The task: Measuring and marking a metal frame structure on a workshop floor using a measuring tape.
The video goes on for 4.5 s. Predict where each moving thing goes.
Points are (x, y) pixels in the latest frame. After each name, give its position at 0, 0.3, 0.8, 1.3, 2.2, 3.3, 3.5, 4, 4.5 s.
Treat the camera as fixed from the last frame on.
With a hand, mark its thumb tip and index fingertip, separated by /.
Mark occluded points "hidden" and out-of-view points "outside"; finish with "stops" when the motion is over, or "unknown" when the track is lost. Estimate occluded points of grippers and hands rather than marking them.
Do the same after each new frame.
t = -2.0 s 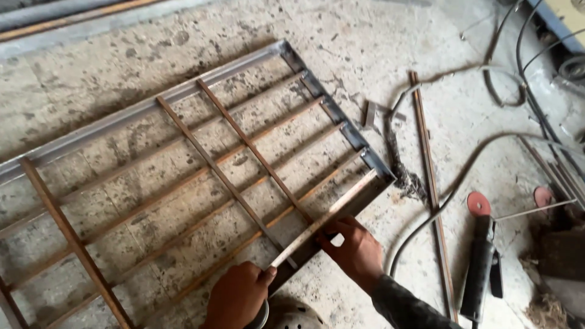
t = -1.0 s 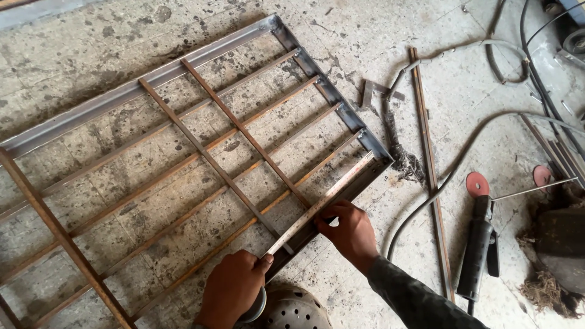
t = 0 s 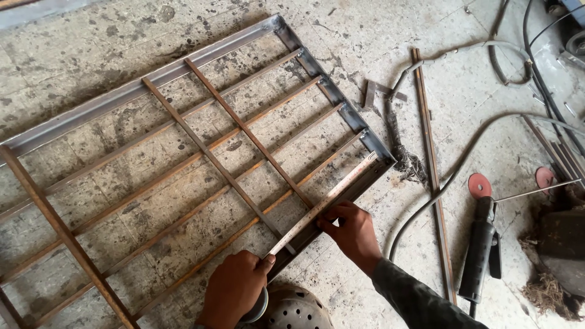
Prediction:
measuring tape: (314, 212) (314, 212) (264, 245) (226, 269) (223, 268) (305, 210) (307, 209) (286, 228) (231, 282)
rusty square metal bar: (250, 135) (250, 136) (249, 138) (242, 136) (237, 132) (242, 132) (242, 131) (241, 133) (245, 138)
right hand: (320, 223)/(321, 221) (320, 223)/(321, 220) (323, 213)/(323, 210) (300, 237)/(304, 227) (283, 255)/(288, 244) (315, 226)/(319, 220) (316, 225)/(320, 220) (318, 228)/(321, 217) (310, 231)/(311, 211)

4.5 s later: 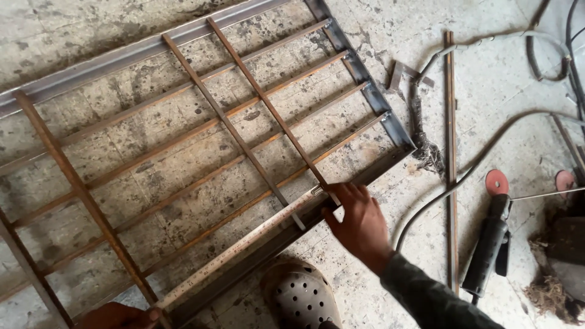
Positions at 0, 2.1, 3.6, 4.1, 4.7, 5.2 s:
measuring tape: (236, 249) hidden hidden hidden outside (176, 277)
right hand: (325, 207)/(328, 188) (296, 221)/(297, 213) (293, 225)/(298, 213) (289, 226)/(295, 217) outside/(110, 324) (257, 214)/(273, 209)

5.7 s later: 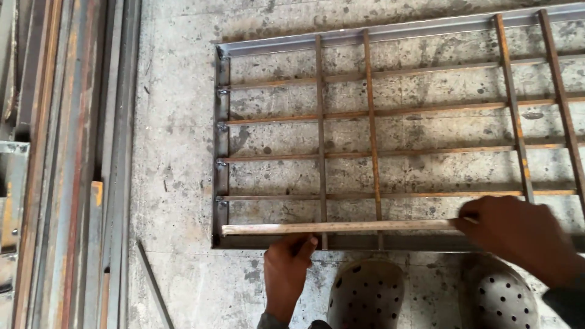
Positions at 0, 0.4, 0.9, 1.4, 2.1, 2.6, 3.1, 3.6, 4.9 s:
measuring tape: (347, 226) (346, 224) (346, 224) (428, 222) (461, 220) (383, 222) (391, 221) (388, 221) (477, 232)
left hand: (313, 239)/(311, 239) (316, 239)/(315, 240) (318, 239)/(317, 239) (338, 220)/(341, 223) (390, 174)/(371, 177) (384, 173)/(371, 177) (376, 171)/(373, 176) (378, 181)/(370, 182) (380, 219)/(361, 201)
right hand: (457, 227)/(470, 226) (455, 226)/(471, 223) (455, 223)/(465, 222) (534, 235)/(543, 240) (520, 219)/(534, 226) (438, 219)/(448, 220) (448, 219)/(457, 219) (444, 219)/(454, 220) outside

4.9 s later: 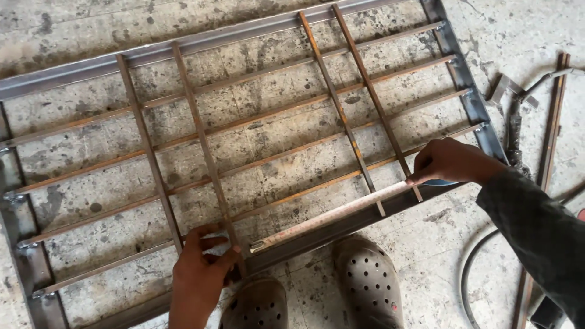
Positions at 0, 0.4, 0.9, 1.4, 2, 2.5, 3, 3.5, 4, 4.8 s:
measuring tape: (336, 213) (335, 213) (332, 221) stops
left hand: (239, 244)/(218, 230) (253, 246)/(244, 245) (252, 252)/(248, 251) stops

